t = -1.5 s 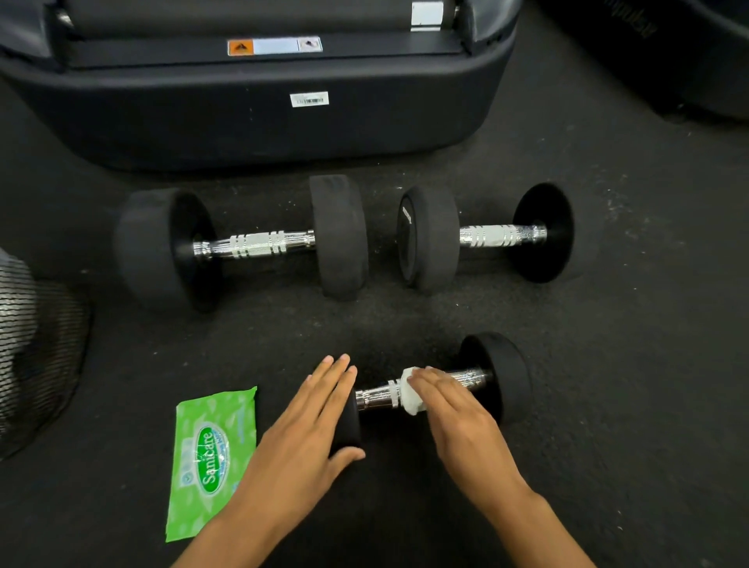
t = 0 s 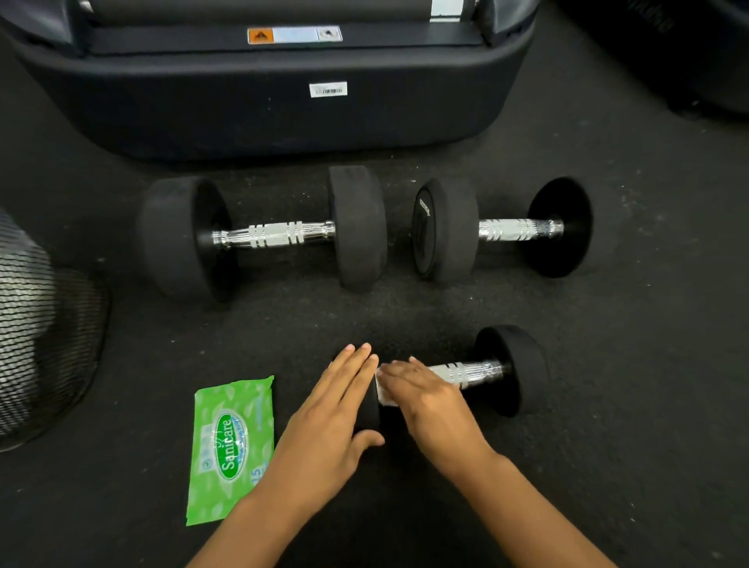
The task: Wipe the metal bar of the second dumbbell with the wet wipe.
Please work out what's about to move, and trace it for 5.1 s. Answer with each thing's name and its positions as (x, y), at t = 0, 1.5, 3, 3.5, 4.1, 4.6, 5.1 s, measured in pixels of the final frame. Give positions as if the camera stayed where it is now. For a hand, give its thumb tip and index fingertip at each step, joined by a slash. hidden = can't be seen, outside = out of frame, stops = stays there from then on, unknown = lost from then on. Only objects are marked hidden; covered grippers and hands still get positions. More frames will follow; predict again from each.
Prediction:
white wet wipe: (385, 390) (406, 381) (485, 358) (487, 364) (488, 367) (487, 360) (486, 368)
left hand: (381, 444)/(375, 355) (384, 434)/(374, 348) (483, 353)/(474, 364) (483, 380)/(488, 369) (478, 374)/(487, 366) (482, 348)/(477, 356) (479, 386)/(491, 373)
right hand: (396, 392)/(379, 376) (429, 403)/(400, 376) (506, 352)/(506, 324) stops

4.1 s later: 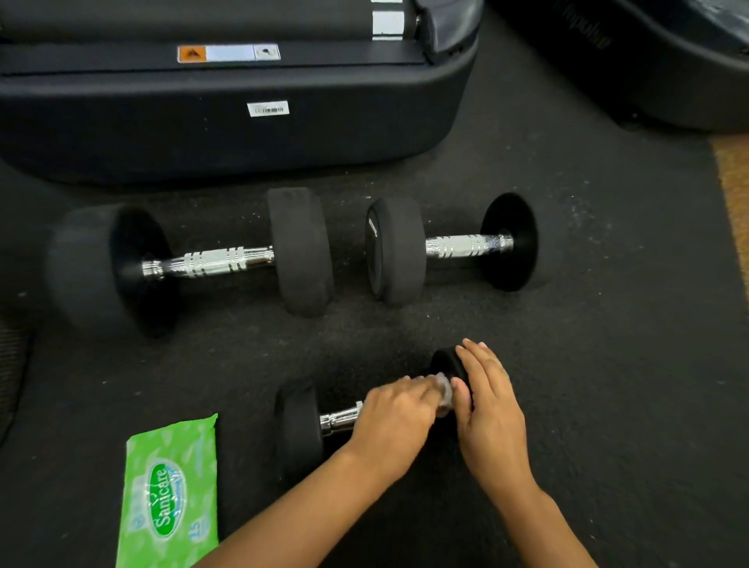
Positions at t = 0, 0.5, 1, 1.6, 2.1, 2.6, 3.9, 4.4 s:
left hand: (431, 400)/(440, 390) (435, 372)/(431, 380) (431, 413)/(444, 397) (429, 368)/(428, 392) (437, 372)/(426, 384) (446, 389)/(444, 392) (426, 411)/(438, 398) (433, 405)/(444, 391)

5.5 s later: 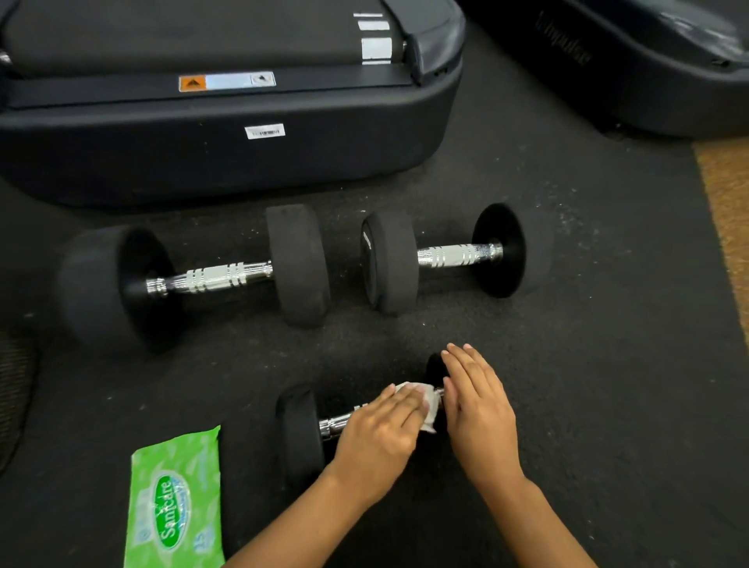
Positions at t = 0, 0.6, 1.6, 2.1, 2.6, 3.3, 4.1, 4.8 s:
white wet wipe: (425, 402) (397, 383) (355, 423) (344, 435) (338, 436) (348, 428) (370, 422) (366, 418)
left hand: (413, 419)/(426, 405) (396, 399)/(398, 374) (334, 493)/(316, 393) stops
right hand: (449, 376)/(446, 351) (405, 414)/(408, 383) (371, 424)/(352, 402) (360, 437)/(339, 414) (357, 441)/(334, 417) (365, 428)/(343, 404) (390, 424)/(362, 399) (382, 425)/(357, 401)

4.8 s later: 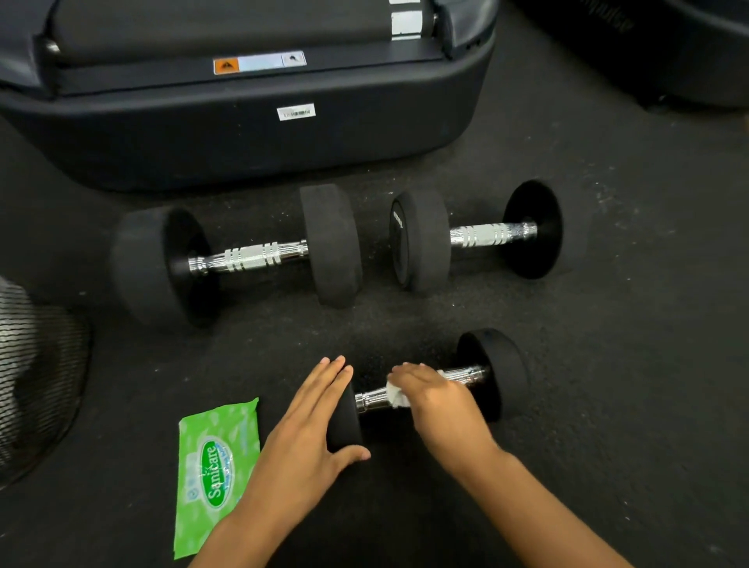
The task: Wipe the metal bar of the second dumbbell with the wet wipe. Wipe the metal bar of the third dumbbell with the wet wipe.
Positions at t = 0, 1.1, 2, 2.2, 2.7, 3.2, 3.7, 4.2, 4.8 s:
white wet wipe: (398, 394) (437, 390) (466, 375) (464, 367) (470, 375) (462, 376) (443, 383) (416, 370) (485, 224)
left hand: (368, 459)/(353, 367) (411, 430)/(426, 386) (465, 368)/(467, 369) (469, 360)/(460, 375) (467, 363)/(466, 371) (453, 395)/(466, 383) (427, 421)/(444, 387) (404, 412)/(413, 353) (469, 257)/(465, 172)
right hand: (414, 401)/(389, 377) (474, 367)/(481, 328) (474, 362)/(479, 325) (475, 366)/(480, 329) (473, 356)/(479, 323) (474, 354)/(478, 318) (474, 352)/(478, 317) (414, 384)/(411, 364) (507, 224)/(495, 196)

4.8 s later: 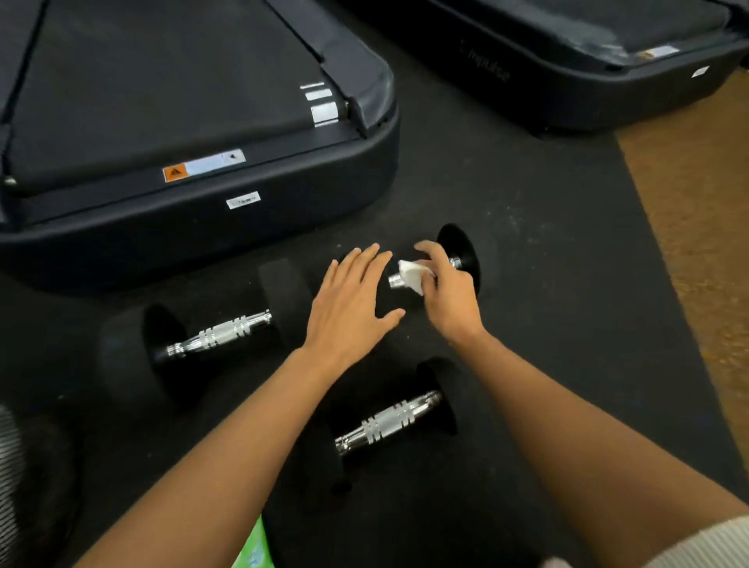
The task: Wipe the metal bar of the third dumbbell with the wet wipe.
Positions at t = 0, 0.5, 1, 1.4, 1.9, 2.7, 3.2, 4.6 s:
white wet wipe: (412, 275) (397, 275) (385, 282) (390, 277) (396, 278) (395, 279) stops
right hand: (428, 273)/(415, 252) (411, 277)/(391, 260) (398, 294)/(386, 280) (387, 270)/(387, 278) (395, 274)/(390, 276) (394, 276)/(397, 281) (395, 284)/(386, 281) (387, 269)/(388, 278)

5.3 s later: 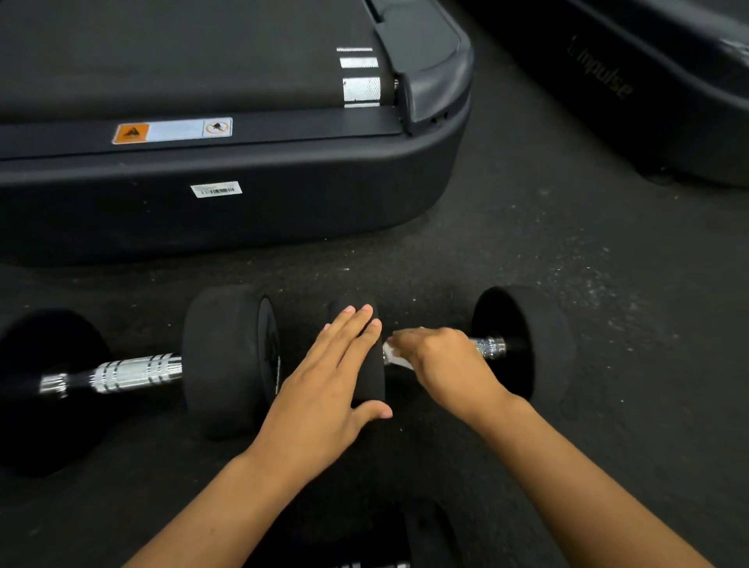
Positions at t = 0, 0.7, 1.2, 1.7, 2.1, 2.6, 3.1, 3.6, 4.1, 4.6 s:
white wet wipe: (397, 355) (411, 350) (405, 354) (394, 358) (412, 359) (403, 363) (416, 360) (405, 343) (422, 353) (446, 354)
left hand: (396, 410)/(374, 312) (395, 414)/(376, 319) (393, 411)/(387, 318) (397, 402)/(393, 311) (399, 406)/(393, 317) (396, 402)/(389, 319) (396, 408)/(392, 317) (397, 406)/(393, 315) (397, 406)/(391, 315) (457, 381)/(443, 331)
right hand: (404, 353)/(387, 343) (413, 346)/(407, 350) (407, 347)/(400, 353) (409, 363)/(394, 344) (430, 361)/(407, 339) (425, 364)/(400, 345) (433, 371)/(409, 346) (411, 338)/(400, 339) (444, 363)/(413, 333) (457, 357)/(450, 347)

